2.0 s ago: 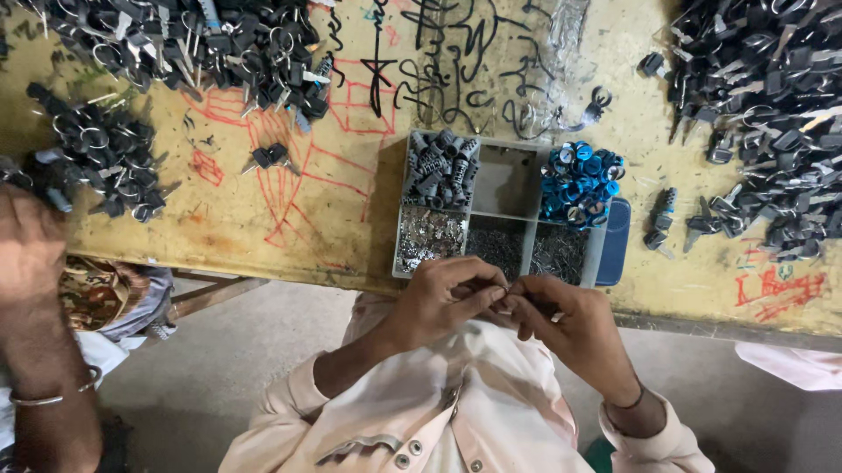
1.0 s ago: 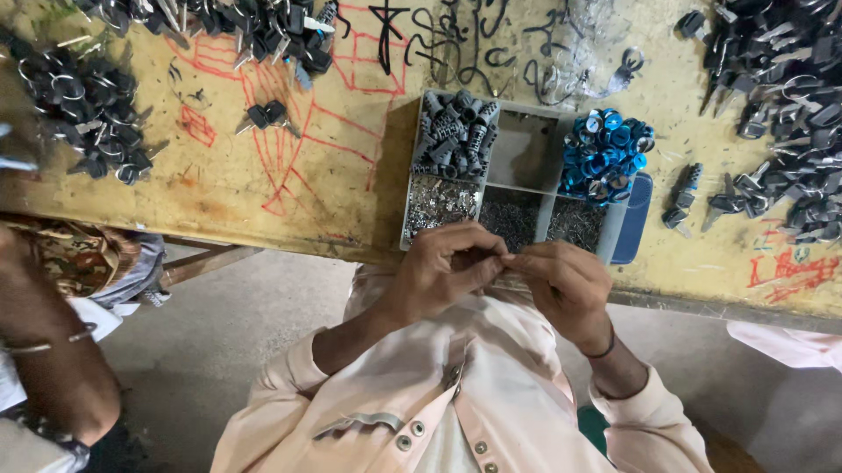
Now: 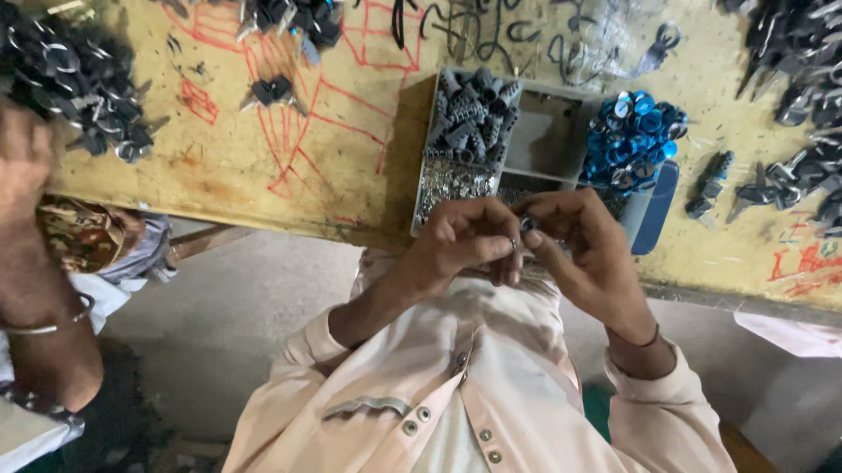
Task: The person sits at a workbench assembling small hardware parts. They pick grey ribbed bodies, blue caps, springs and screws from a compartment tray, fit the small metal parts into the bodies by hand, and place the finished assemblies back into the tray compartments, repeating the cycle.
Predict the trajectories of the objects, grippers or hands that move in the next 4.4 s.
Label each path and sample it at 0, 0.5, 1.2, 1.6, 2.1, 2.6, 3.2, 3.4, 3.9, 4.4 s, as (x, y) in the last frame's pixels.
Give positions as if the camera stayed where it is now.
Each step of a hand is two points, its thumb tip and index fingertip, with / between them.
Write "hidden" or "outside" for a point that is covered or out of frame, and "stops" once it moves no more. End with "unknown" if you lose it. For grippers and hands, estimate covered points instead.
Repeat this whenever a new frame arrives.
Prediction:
grey ribbed lock body: (529, 227) (541, 246) (527, 236) (528, 241) (525, 252) (502, 265) (526, 250) (524, 253) (517, 257) (504, 265)
blue lock cap: hidden hidden hidden hidden hidden hidden (556, 249) (550, 253) (532, 256) (519, 268)
left hand: (503, 245)/(511, 244) (524, 251)/(516, 249) (523, 239)/(518, 234) (516, 240)/(509, 241) (524, 261)/(528, 239) (525, 268)/(530, 258) (518, 267)/(535, 251) (519, 266)/(533, 254) (510, 274)/(519, 259) (511, 275)/(524, 254)
right hand: (531, 236)/(535, 216) (549, 243)/(548, 225) (554, 248)/(537, 225) (542, 248)/(538, 225) (528, 260)/(536, 224) (614, 168)/(623, 154) (565, 265)/(559, 241) (564, 257)/(559, 242) (544, 258)/(544, 233) (538, 272)/(545, 239)

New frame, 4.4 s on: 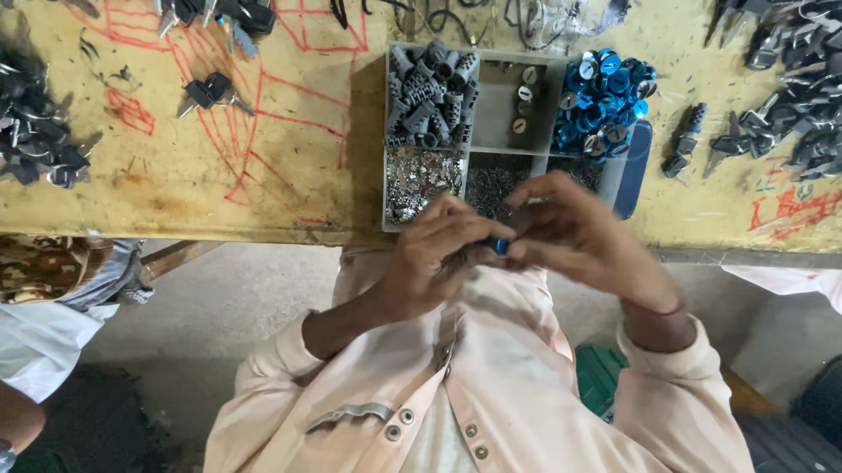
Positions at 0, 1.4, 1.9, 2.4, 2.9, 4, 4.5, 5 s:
black key pair with blue-capped lock cylinder: (685, 142) (507, 196) hidden hidden hidden hidden hidden hidden
left hand: (492, 254)/(504, 231) (487, 235)/(496, 210) (479, 266)/(484, 263) (430, 212)/(426, 207) (449, 220)/(450, 207) (487, 215)/(488, 198) (484, 217)/(488, 199) (482, 220)/(488, 205)
right hand: (521, 248)/(524, 212) (513, 235)/(556, 203) (546, 226)/(570, 119) (488, 213)/(499, 202) (494, 208)/(499, 196) (511, 207)/(505, 207) (507, 204)/(497, 201) (502, 218)/(501, 208)

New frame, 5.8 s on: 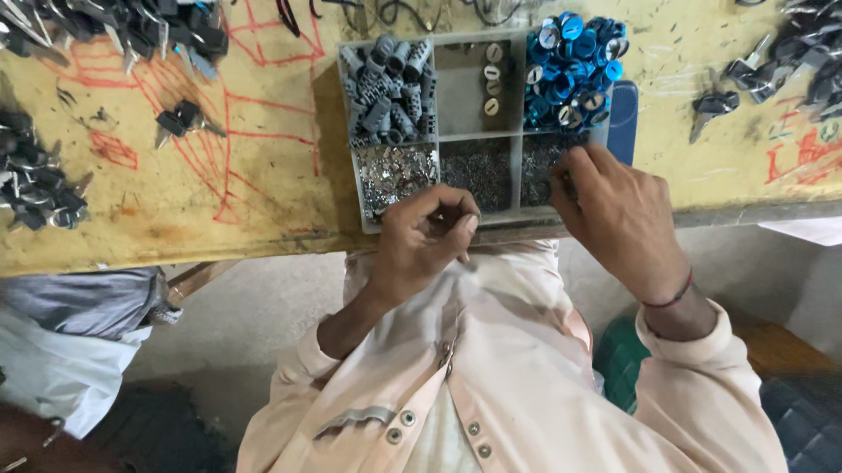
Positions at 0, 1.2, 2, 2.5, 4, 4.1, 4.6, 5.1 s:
grey ribbed lock body: hidden hidden (411, 54) (457, 188) (455, 230) (468, 238) (468, 220) (472, 232)
left hand: (473, 220)/(474, 214) (475, 232)/(477, 224) (465, 240)/(471, 238) (450, 239)/(455, 235) (453, 237)/(450, 220) (462, 247)/(461, 235) (467, 234)/(464, 221) (467, 253)/(476, 235)
right hand: (552, 188)/(563, 180) (496, 238)/(503, 227) (418, 75)/(416, 40) (473, 187)/(472, 167) (493, 151)/(504, 144) (491, 97)/(503, 88) (523, 109)/(530, 103) (500, 233)/(514, 198)

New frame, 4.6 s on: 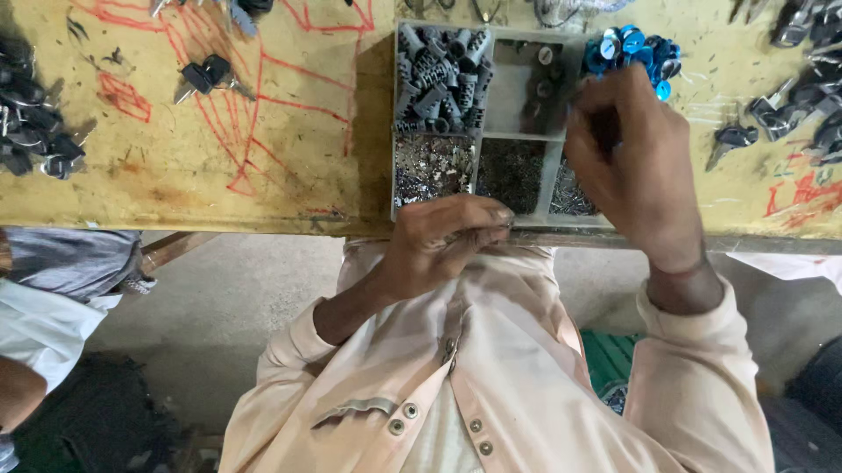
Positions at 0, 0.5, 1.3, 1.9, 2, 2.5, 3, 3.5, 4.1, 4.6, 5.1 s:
grey ribbed lock body: (500, 221) (504, 233) (501, 235) (513, 240) hidden hidden hidden (527, 224) (523, 228) (762, 153) (734, 107)
blue lock cap: hidden (513, 230) (517, 239) (530, 236) (528, 238) (527, 243) (532, 228) (537, 213) (540, 220) (778, 170) (723, 118)
pair of black-headed keys on a ring: (733, 138) (733, 138) (748, 147) (590, 240) (571, 229) (565, 217) (560, 205) (555, 194) (561, 199) (789, 199) (699, 147)
left hand: (496, 234)/(497, 221) (495, 253)/(511, 237) (517, 247)/(522, 222) (519, 242)/(535, 219) (512, 242)/(530, 218) (506, 247)/(522, 227) (522, 255)/(528, 235) (535, 238)/(526, 199) (527, 235)/(525, 206) (501, 226)/(502, 192) (442, 199)/(435, 191)
right hand: (574, 118)/(583, 114) (526, 237)/(543, 204) (735, 149)/(754, 142) (592, 232)/(598, 228) (568, 226)/(578, 214) (549, 238)/(543, 214) (532, 261)/(517, 208) (525, 239)/(565, 217) (520, 237)/(586, 218) (729, 200)/(778, 147) (503, 211)/(512, 196)

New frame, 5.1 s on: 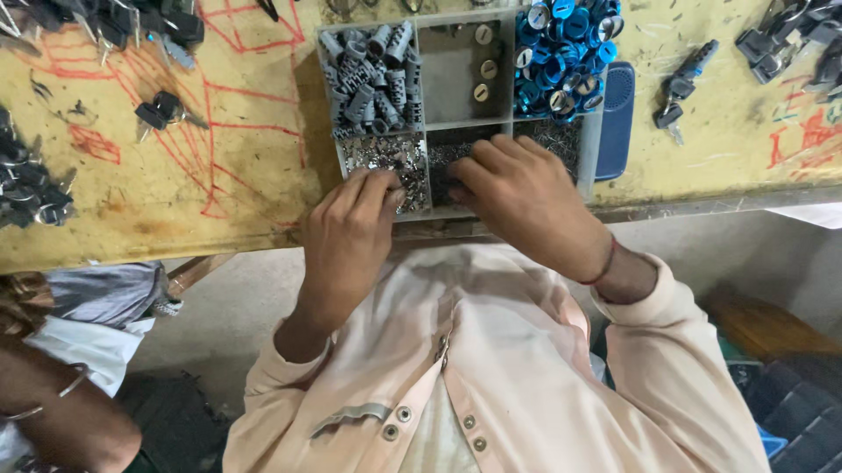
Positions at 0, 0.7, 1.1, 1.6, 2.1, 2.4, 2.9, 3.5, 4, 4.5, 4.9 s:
left hand: (400, 194)/(391, 188) (404, 204)/(394, 188) (453, 208)/(458, 192) (417, 199)/(418, 186) (444, 199)/(445, 182) (464, 195)/(469, 178) (466, 200)/(472, 180) (462, 210)/(467, 190) (450, 197)/(452, 182) (456, 197)/(455, 180) (458, 200)/(460, 185)
right hand: (463, 198)/(468, 182) (469, 178)/(469, 167) (484, 199)/(480, 193) (453, 190)/(460, 176) (488, 186)/(486, 173) (490, 197)/(489, 190) (491, 193)/(484, 195) (486, 201)/(476, 204) (480, 193)/(480, 178) (479, 196)/(480, 185) (489, 190)/(486, 175)

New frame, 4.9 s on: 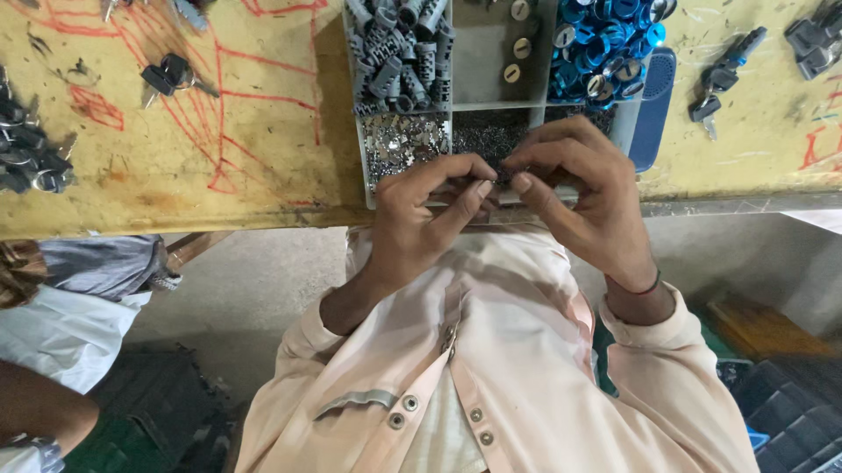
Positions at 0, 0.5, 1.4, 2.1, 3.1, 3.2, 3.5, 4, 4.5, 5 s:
grey ribbed lock body: hidden hidden hidden hidden hidden hidden hidden hidden (422, 9) (472, 176)
left hand: (484, 186)/(487, 171) (490, 193)/(496, 172) (484, 202)/(491, 188) (492, 200)/(494, 189) (487, 204)/(495, 194) (487, 206)/(494, 195) (486, 209)/(495, 197) (474, 232)/(481, 220) (477, 228)/(482, 223) (459, 203)/(465, 195)
right hand: (517, 178)/(514, 162) (510, 192)/(512, 179) (500, 191)/(487, 142) (562, 165)/(570, 155) (509, 212)/(520, 203) (508, 211)/(520, 202) (510, 212)/(523, 204) (501, 236)/(502, 219) (425, 30)/outside (495, 195)/(502, 168)

